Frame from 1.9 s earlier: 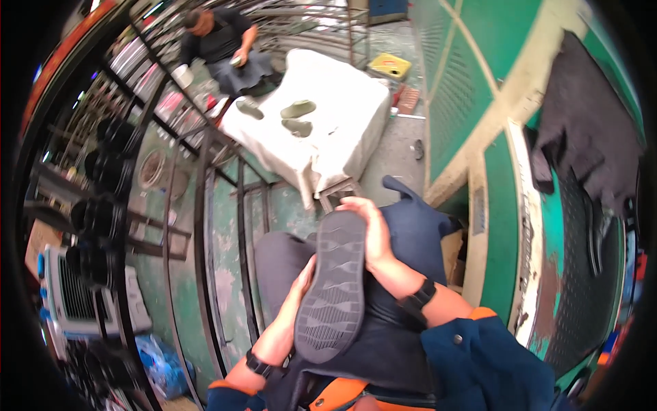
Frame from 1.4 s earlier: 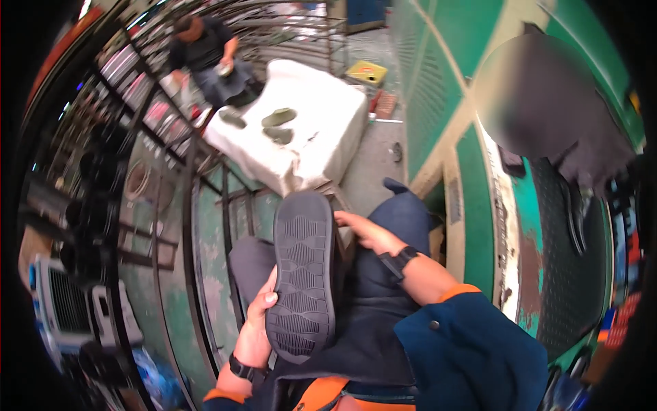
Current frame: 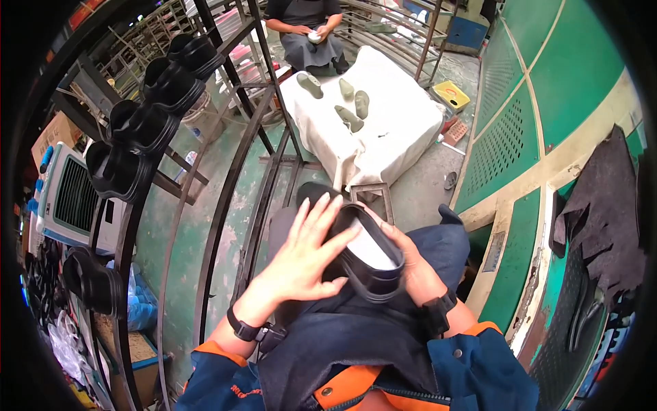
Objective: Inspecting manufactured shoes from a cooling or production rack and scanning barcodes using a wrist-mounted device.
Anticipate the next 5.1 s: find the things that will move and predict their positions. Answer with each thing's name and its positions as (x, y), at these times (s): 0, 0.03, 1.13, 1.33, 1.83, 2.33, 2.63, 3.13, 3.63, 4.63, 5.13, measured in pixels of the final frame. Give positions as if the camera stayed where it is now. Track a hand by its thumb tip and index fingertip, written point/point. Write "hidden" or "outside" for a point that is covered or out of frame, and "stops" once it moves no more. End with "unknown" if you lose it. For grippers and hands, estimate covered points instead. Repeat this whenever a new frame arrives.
black leather shoe: (354, 245) (355, 238) (91, 222) (101, 228) stops
black leather shoe: hidden hidden hidden hidden hidden (582, 308) (581, 313) (579, 309) (574, 315) (563, 332) (615, 303)
left hand: (337, 277)/(363, 237) (337, 278)/(362, 238) (117, 226)/(87, 219) (177, 230)/(175, 211) (295, 213)/(299, 205) (295, 197)/(296, 192) (301, 199)/(300, 194) (300, 201)/(299, 195) (300, 202)/(299, 197) (284, 193)/(289, 190) (463, 263)/(476, 220)
right hand: (383, 223)/(353, 213) (380, 223)/(357, 209) (342, 229)/(329, 225) (340, 231)/(330, 228) (428, 174)/(414, 169) (608, 292)/(613, 298) (596, 302)/(591, 309) (594, 299)/(590, 317) (591, 302)/(585, 322) (588, 307)/(583, 318) (616, 279)/(609, 258)

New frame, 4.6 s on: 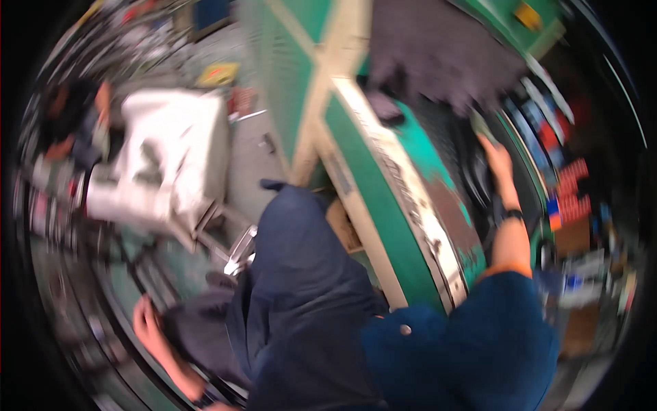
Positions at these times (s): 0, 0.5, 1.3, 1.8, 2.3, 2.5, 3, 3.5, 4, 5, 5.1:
black leather shoe: (475, 170) (510, 115) (271, 290) (271, 286) (262, 305) (262, 304) (259, 305) (256, 299) (240, 248) (259, 290) (260, 293)
left hand: (149, 303)/(150, 296) (285, 250)/(274, 189) (246, 299)/(245, 287) (233, 251)/(243, 246) (193, 248)/(213, 242) (210, 246)/(223, 247) (210, 258)/(220, 254) (205, 254)/(219, 246) (197, 290)/(213, 254) (233, 317)/(236, 290) (237, 322)/(236, 293)
right hand: (480, 134)/(485, 142) (490, 97)/(465, 84) (249, 222)/(246, 230) (251, 221)/(245, 232) (218, 251)/(212, 256) (223, 250)/(217, 258) (222, 257)/(215, 266) (220, 245)/(211, 254) (236, 192)/(224, 207) (228, 219)/(219, 220) (229, 230)/(219, 235)

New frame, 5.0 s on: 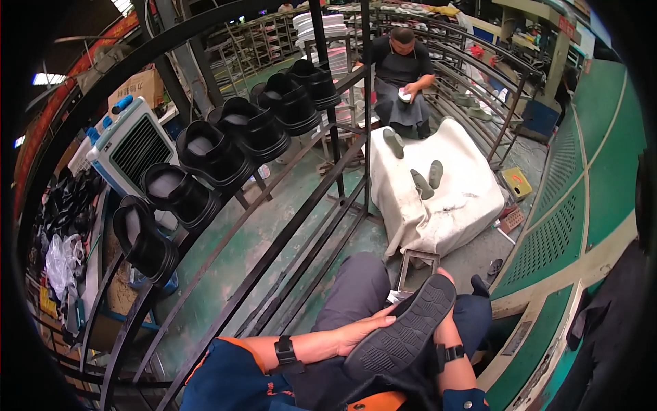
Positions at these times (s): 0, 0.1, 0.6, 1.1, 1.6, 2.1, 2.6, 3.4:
black leather shoe: (402, 327) (398, 328) (349, 254) (329, 275) (410, 281) (405, 254) (387, 147) (331, 60)
olive green shoe last: hidden hidden (408, 288) (422, 229) (429, 177) stops
left hand: (392, 317)/(403, 310) (391, 322)/(402, 311) (305, 303)/(360, 265) (304, 303)/(329, 270) (397, 314)/(404, 281) (409, 324)/(405, 310) (402, 228)/(417, 212) (358, 66)/(342, 47)
right hand: (445, 276)/(439, 269) (434, 281)/(425, 275) (440, 311)/(414, 295) (446, 229)/(435, 224) (444, 278)/(409, 270) (450, 279)/(429, 252) (440, 282)/(425, 275) (418, 295)/(409, 292)

